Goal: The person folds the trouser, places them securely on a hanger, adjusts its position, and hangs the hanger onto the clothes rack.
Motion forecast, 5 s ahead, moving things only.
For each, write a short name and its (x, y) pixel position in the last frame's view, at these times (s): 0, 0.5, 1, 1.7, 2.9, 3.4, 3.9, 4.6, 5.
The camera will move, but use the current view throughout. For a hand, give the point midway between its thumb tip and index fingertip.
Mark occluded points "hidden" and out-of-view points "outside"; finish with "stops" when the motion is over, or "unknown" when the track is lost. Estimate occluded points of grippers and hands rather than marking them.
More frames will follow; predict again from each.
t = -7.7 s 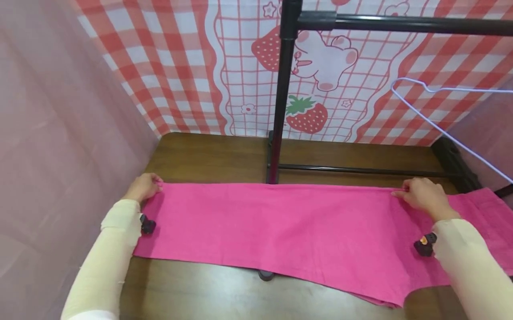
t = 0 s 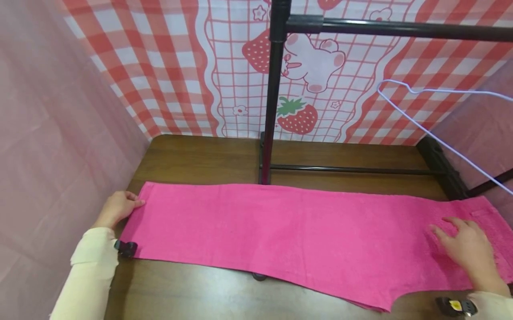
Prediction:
pink trousers: (321, 239) (321, 238) (321, 239) (322, 240) (334, 243) (337, 244) (345, 244) stops
left hand: (146, 202) (147, 205) (151, 208) (159, 203) (193, 189) (219, 193) (256, 201) (280, 197) (280, 197)
right hand: (443, 221) (374, 217) (373, 225) stops

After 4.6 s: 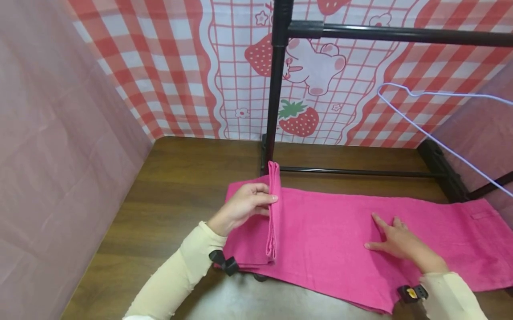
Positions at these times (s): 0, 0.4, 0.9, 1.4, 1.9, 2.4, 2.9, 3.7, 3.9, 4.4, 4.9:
pink trousers: (349, 244) (349, 245) (349, 245) (346, 245) (351, 247) (346, 244) (333, 241) (324, 237) (326, 238) (324, 238) (330, 239)
left hand: (281, 197) (282, 198) (282, 200) (283, 204) (287, 205) (290, 204) (293, 205) (291, 204) (291, 209) (293, 237) (267, 234)
right hand: (373, 229) (373, 229) (372, 230) (355, 221) (331, 206) (310, 190) (290, 187) (290, 190) (292, 188) (289, 178) (296, 174)

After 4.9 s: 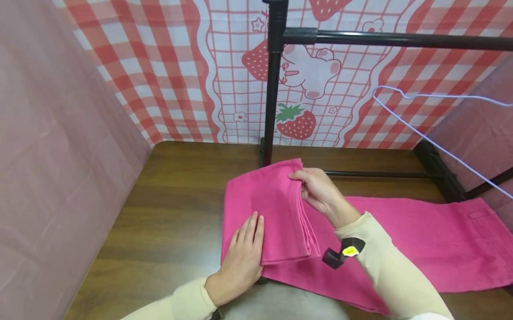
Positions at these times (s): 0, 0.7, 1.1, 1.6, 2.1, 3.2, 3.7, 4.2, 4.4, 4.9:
pink trousers: (329, 240) (337, 240) (348, 242) (349, 244) (349, 248) (332, 249) (315, 245) (291, 241) stops
left hand: (266, 236) (242, 233) (243, 233) (247, 236) (251, 237) (236, 231) (214, 229) (183, 228) (180, 232) (183, 233)
right hand: (294, 176) (334, 187) (352, 200) (346, 223) (356, 236) (327, 234) (308, 232) (287, 228) (286, 229) (294, 224)

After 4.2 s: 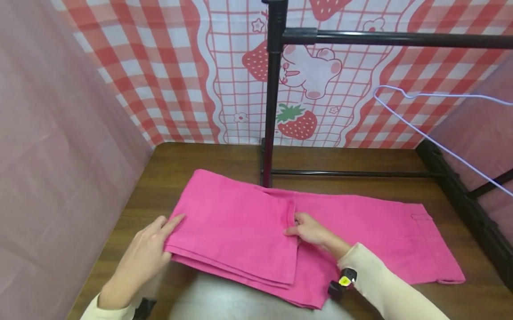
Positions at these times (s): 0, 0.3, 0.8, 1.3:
pink trousers: (293, 242) (293, 243) (296, 242) (305, 240)
left hand: (184, 230) (181, 233) (184, 234) (194, 235)
right hand: (288, 229) (288, 229) (296, 225) (323, 223)

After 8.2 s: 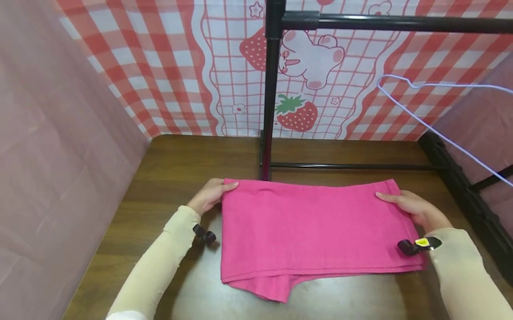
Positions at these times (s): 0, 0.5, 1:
left hand: (243, 185) (240, 195) (240, 243)

